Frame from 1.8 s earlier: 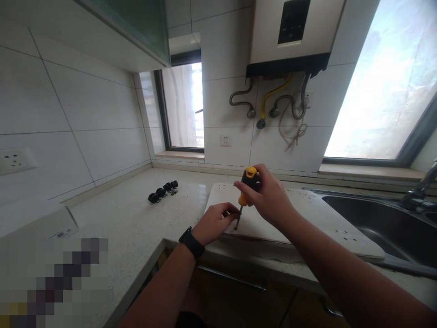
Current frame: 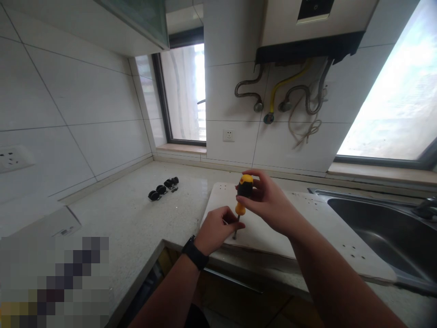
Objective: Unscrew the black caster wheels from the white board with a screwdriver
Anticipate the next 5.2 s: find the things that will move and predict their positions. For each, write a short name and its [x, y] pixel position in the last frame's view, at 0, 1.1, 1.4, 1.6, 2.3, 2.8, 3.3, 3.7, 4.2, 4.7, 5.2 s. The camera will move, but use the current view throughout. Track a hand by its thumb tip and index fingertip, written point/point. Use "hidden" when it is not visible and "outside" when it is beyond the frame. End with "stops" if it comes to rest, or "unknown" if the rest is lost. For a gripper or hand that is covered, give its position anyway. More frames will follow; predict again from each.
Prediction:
yellow and black screwdriver: [242, 200] [242, 199] [241, 200] [244, 201] [241, 200] [243, 199] [243, 199] [246, 200] [299, 211] [306, 239] [324, 264]
left hand: [246, 225]/[236, 223] [244, 225]/[240, 220] [242, 226]/[244, 224] [243, 227]/[241, 226] [240, 226]/[245, 225] [245, 226]/[237, 226] [240, 227]/[240, 228] [241, 226]/[237, 224] [234, 239]/[240, 234] [237, 239]/[235, 234] [238, 236]/[236, 236]
right hand: [237, 198]/[243, 176] [238, 196]/[238, 178] [242, 202]/[236, 172] [239, 199]/[237, 173] [241, 199]/[239, 174] [233, 196]/[237, 173] [240, 200]/[239, 172] [236, 193]/[238, 179] [295, 184]/[305, 183] [302, 212]/[309, 211] [318, 235]/[323, 237]

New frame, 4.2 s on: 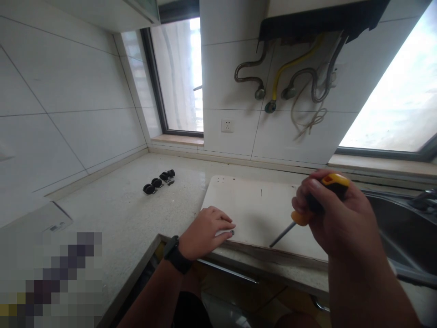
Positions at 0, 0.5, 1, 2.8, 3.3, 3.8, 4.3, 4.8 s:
yellow and black screwdriver: [307, 210] [314, 240] [328, 264] hidden hidden hidden [420, 317] outside
long dark screw: [232, 231] hidden hidden hidden hidden [167, 194] stops
left hand: [233, 235]/[238, 230] [236, 235]/[233, 231] [237, 232]/[235, 232] [164, 194]/[166, 193] [169, 193]/[171, 191] [205, 203]/[211, 199] [251, 265]/[270, 255] [226, 249]/[241, 239]
right hand: [304, 179]/[315, 178] [309, 211]/[316, 209] [324, 233]/[327, 234] unknown

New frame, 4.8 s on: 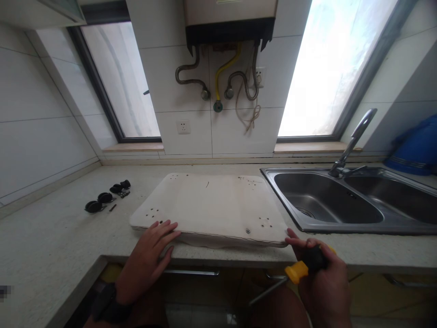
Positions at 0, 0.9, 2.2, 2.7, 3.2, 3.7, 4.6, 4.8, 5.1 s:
yellow and black screwdriver: [299, 270] [270, 246] [231, 189] [221, 185] [222, 184] [220, 181] [219, 183] stops
white board with holes: [208, 208] [186, 202] [182, 199] stops
dark metal screw: [248, 231] [248, 231] [248, 231] [220, 222] stops
left hand: [167, 247]/[180, 233] [151, 238]/[158, 228] [215, 212]/[222, 212] [226, 215]/[231, 216] [230, 216]/[226, 216] [227, 217]/[231, 216] [225, 216]/[228, 216] stops
right hand: [315, 244]/[312, 248] [286, 220]/[282, 225] [233, 164]/[237, 170] [213, 180]/[218, 166] [212, 179]/[218, 160] [220, 176]/[214, 157] [218, 180]/[214, 159] [214, 182]/[212, 161] [211, 182]/[212, 160]

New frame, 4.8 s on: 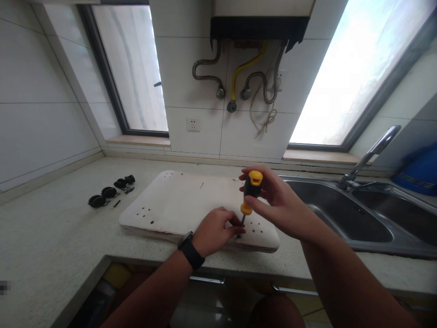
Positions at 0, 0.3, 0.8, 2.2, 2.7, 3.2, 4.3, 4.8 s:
right hand: [245, 198]/[241, 173] [241, 197]/[241, 172] [247, 198]/[242, 174] [250, 193]/[244, 172] [246, 193]/[245, 172] [241, 190]/[251, 182] [247, 190]/[246, 172] [243, 189]/[245, 175]

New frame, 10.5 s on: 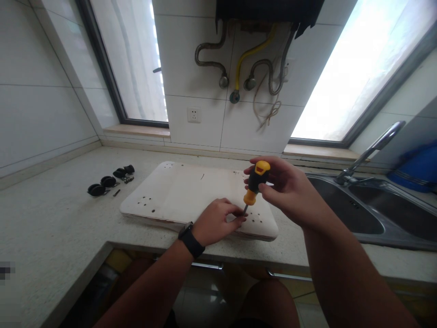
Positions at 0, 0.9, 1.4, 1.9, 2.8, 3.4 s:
yellow and black screwdriver: [253, 190] [267, 189] [310, 219] [309, 231] [301, 237] [299, 244]
left hand: [246, 220]/[247, 218] [242, 213]/[245, 211] [241, 225]/[240, 222] stops
right hand: [254, 186]/[252, 164] [272, 170]/[270, 154] [318, 194]/[315, 182] [315, 206]/[310, 195] [303, 212]/[298, 203] [301, 218]/[295, 209]

